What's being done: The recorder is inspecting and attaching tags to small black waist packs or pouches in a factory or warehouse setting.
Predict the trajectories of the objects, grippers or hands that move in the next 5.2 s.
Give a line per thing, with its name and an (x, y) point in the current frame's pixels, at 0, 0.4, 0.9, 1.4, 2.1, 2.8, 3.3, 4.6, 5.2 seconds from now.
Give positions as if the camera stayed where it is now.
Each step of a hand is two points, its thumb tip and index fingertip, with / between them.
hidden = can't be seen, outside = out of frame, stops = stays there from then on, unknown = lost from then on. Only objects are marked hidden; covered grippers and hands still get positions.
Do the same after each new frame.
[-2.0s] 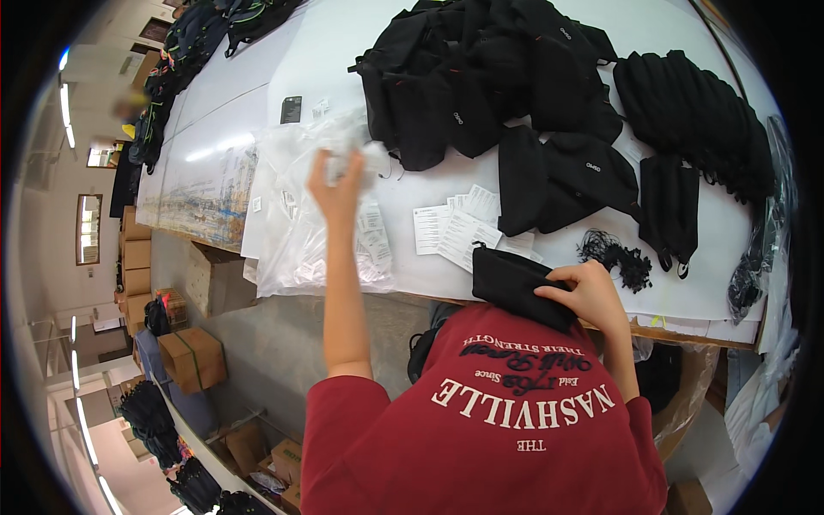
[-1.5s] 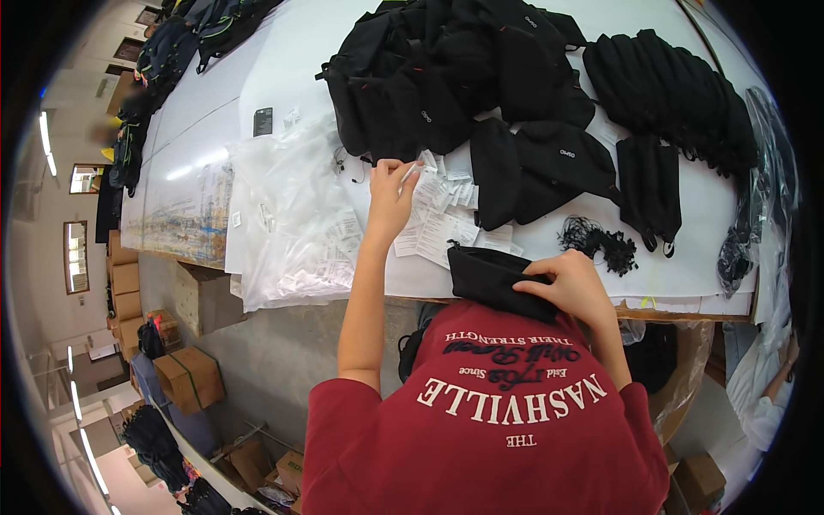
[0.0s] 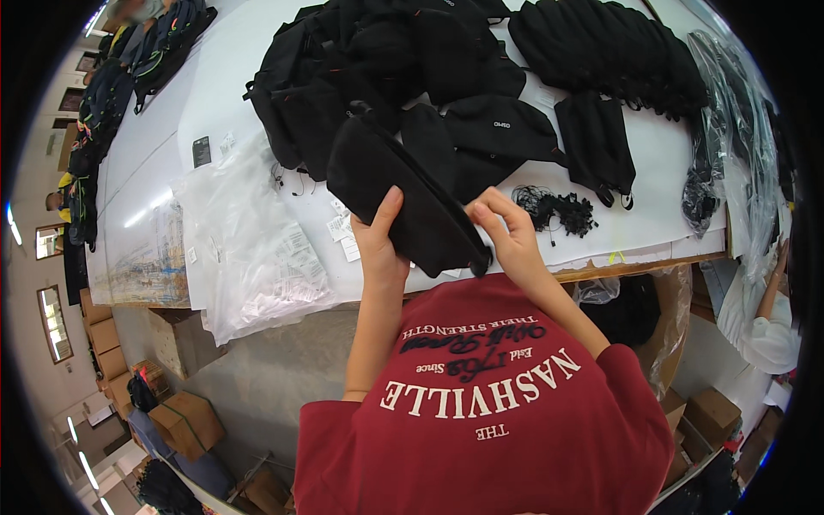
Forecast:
black zip pouch: (402, 200) (463, 233) (407, 195) (402, 179) (468, 244) (630, 144) stops
black tag string: hidden hidden hidden hidden hidden hidden (556, 204) (632, 164) (592, 168)
left hand: (392, 192)/(379, 170) (463, 227)/(456, 198) (386, 164)/(399, 155) (372, 160)/(377, 145) (423, 267)/(426, 234) (415, 240)/(388, 216) (386, 235)/(381, 232) (402, 249)/(392, 228) (411, 246)/(406, 233)
right hand: (476, 202)/(469, 219) (497, 168)/(504, 153) (461, 274)/(463, 261) (470, 254)/(474, 194) (511, 246)/(513, 221) (638, 185)/(648, 166) (563, 204)/(562, 197) (632, 169)/(636, 167) (590, 168)/(587, 169)

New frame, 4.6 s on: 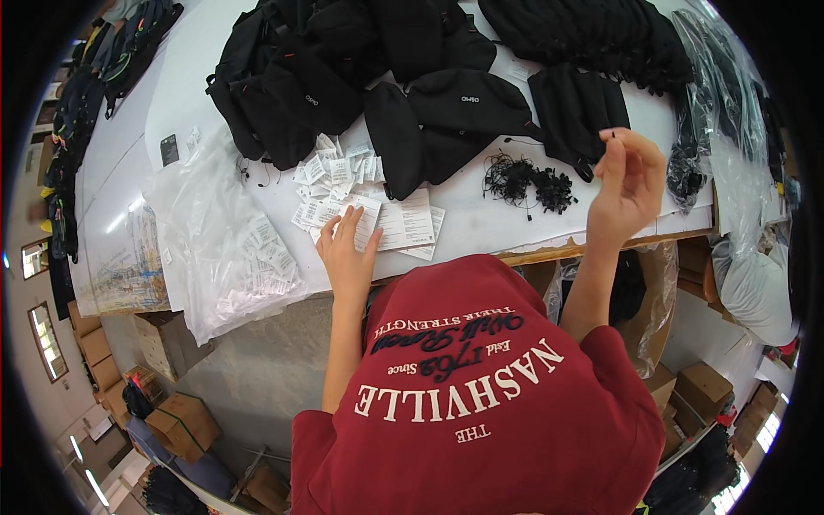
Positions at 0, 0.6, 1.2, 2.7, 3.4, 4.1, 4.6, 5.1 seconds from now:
black zip pouch: (393, 139) (393, 139) (393, 139) (392, 135) (353, 178) (342, 198) (347, 195) (359, 195)
black and white hang tag: (359, 219) (369, 213) (372, 222) (460, 269) (463, 272) (450, 245) (422, 235) (417, 260)
black tag string: (612, 134) (567, 139) (492, 168) (462, 211) (457, 232) (453, 207) (422, 213) (402, 245)
left hand: (372, 233)/(360, 212) (380, 230)/(374, 217) (384, 224)/(376, 208) (400, 198)/(382, 179) (312, 193)/(301, 183) (357, 262)/(390, 233) (378, 253)/(376, 248) (397, 258)/(400, 248)
right hand: (612, 140)/(616, 137) (565, 139)/(563, 140) (490, 173)/(493, 175) (472, 220)/(470, 228) (460, 235)/(464, 239) (454, 210)/(457, 216) (422, 222)/(430, 216) (407, 244)/(411, 238)

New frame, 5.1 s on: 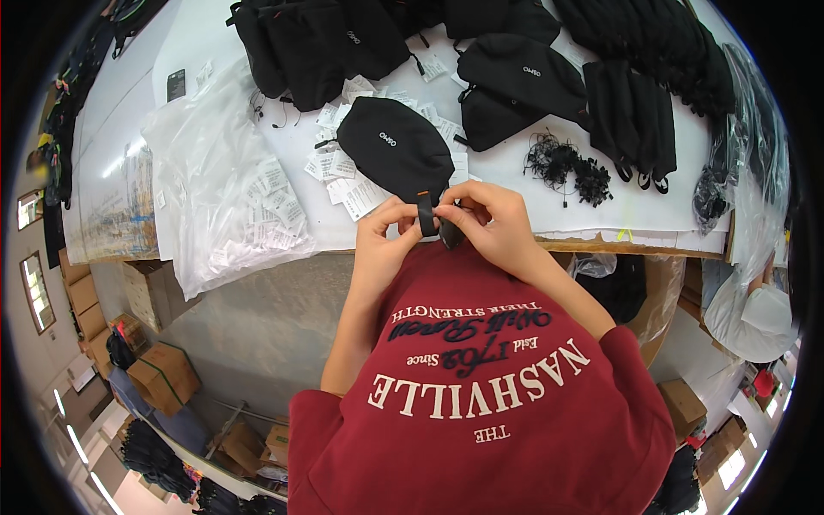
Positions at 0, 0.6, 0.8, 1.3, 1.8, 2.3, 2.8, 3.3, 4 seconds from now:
black and white hang tag: (451, 230) (436, 209) (439, 214) (456, 208) (442, 206) (440, 205) (449, 207) (449, 208) hidden
black tag string: (434, 211) (426, 227) (424, 226) (437, 216) (442, 221) (445, 227) (450, 225) (449, 229) hidden
left hand: (425, 224)/(429, 213) (421, 231)/(413, 226) (417, 226)/(409, 224) (408, 206)/(407, 186) (424, 223)/(423, 190) (436, 230)/(433, 195) (444, 232)/(437, 193) (442, 235)/(436, 194) (467, 259)/(462, 256)
right hand: (442, 211)/(447, 205) (432, 240)/(424, 221) (434, 235)/(431, 214) (478, 212)/(480, 207) (460, 216)/(451, 203) (457, 229)/(451, 209) (462, 225)/(458, 200) (461, 228)/(458, 201) (405, 189)/(420, 173)

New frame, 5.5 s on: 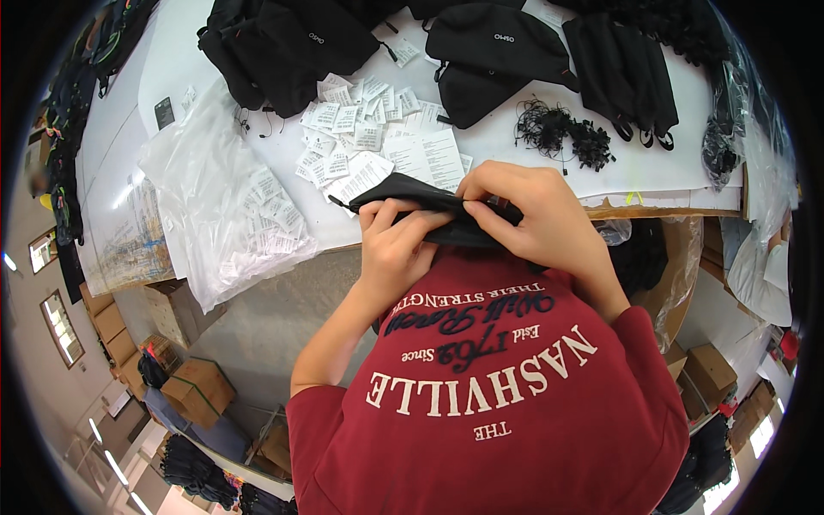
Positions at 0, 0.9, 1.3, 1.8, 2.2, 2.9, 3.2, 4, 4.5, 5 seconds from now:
black zip pouch: (431, 210) (418, 209) (426, 200) (412, 206) (445, 187) (447, 193) (452, 195) (445, 190) (411, 141) (363, 167)
black and white hang tag: hidden hidden hidden (567, 132) (553, 72) (492, 126) (465, 159) hidden hidden hidden
black tag string: hidden hidden hidden (495, 144) (521, 97) (511, 156) hidden hidden hidden hidden
small white packet: hidden hidden hidden hidden hidden hidden hidden (362, 138) (417, 153) hidden
left hand: (433, 234)/(444, 217) (440, 252)/(449, 231) (426, 228)/(420, 222) (398, 226)/(391, 219) (437, 217)/(418, 203) (445, 214)/(442, 199) (451, 212)/(439, 195) (370, 145)/(350, 144) (351, 161)/(306, 124) (339, 176)/(339, 145)
right hand: (479, 206)/(475, 195) (456, 169)/(463, 162) (492, 237)/(479, 195) (568, 148)/(562, 133) (560, 71)/(559, 81) (511, 126)/(510, 112) (486, 157)/(480, 135) (488, 207)/(489, 195) (471, 176)/(465, 162) (473, 156)/(474, 140)

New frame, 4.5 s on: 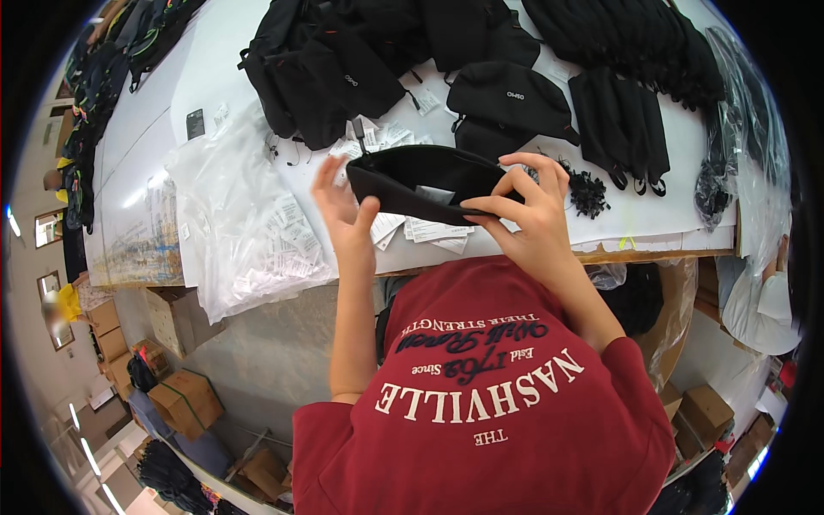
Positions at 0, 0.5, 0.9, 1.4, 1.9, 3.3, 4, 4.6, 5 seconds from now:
black zip pouch: (431, 184) (385, 204) (382, 199) (445, 210) (403, 185) (717, 124) (673, 137) stops
black and white hang tag: (445, 192) (445, 192) (445, 192) (445, 192) (445, 192) (445, 192) (445, 192) (445, 192) (430, 184)
black tag string: hidden hidden hidden hidden hidden hidden (549, 152) (583, 141) (663, 139)
left hand: (376, 197)/(337, 158) (363, 210)/(364, 181) (361, 201)/(360, 177) (451, 212)/(446, 179) (386, 173)/(403, 160) (380, 208)/(345, 186) (393, 209)/(374, 202) (432, 208)/(403, 185) (417, 188)/(404, 180)
right hand: (479, 219)/(475, 206) (482, 202)/(485, 188) (488, 221)/(499, 216) (457, 145)/(444, 117) (455, 232)/(462, 222) (701, 171)/(715, 163) (546, 157)/(555, 158) (587, 140)/(593, 143) (664, 147)/(670, 145)

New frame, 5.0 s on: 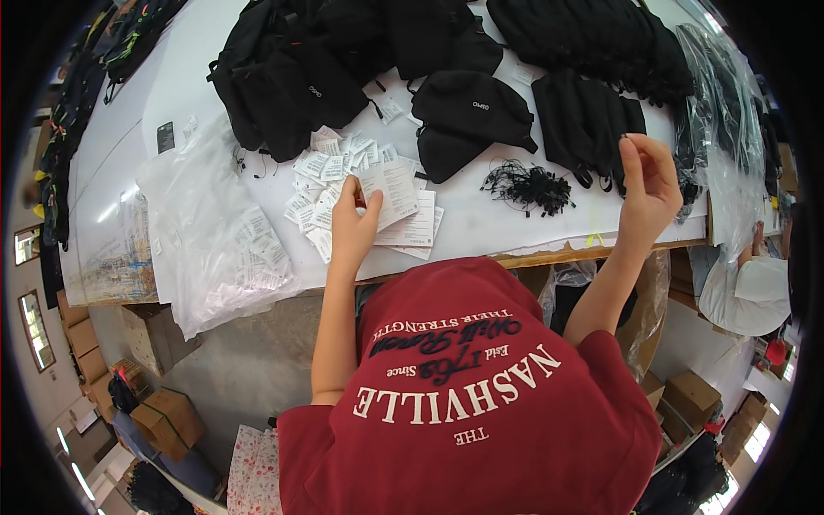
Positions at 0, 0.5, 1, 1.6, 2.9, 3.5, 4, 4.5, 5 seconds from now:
black and white hang tag: (390, 193) (407, 214) (420, 227) (434, 239) (466, 252) (420, 237) (419, 241) (413, 238) hidden
black tag string: (624, 136) (445, 202) (442, 202) (448, 216) (484, 222) (434, 210) (429, 212) (451, 193) (442, 195)
black zip pouch: (475, 106) (475, 106) (475, 106) (475, 106) (399, 141) (401, 143) (400, 145) (383, 160) (385, 157)
black zip pouch: (447, 152) (447, 152) (447, 152) (447, 152) (358, 156) (347, 169) stops
left hand: (382, 197)/(369, 190) (437, 220)/(420, 190) (432, 220)/(431, 206) (440, 220)/(438, 221) (359, 151)/(348, 129) (418, 217)/(417, 208) (419, 219)/(417, 205) (394, 196)/(397, 199) (440, 211)/(439, 215)
right hand: (625, 144)/(631, 142) (455, 207)/(458, 200) (449, 207)/(454, 204) (455, 221)/(456, 216) (487, 216)/(484, 224) (445, 216)/(448, 211) (436, 219)/(434, 207) (467, 167)/(464, 165) (452, 192)/(444, 186)

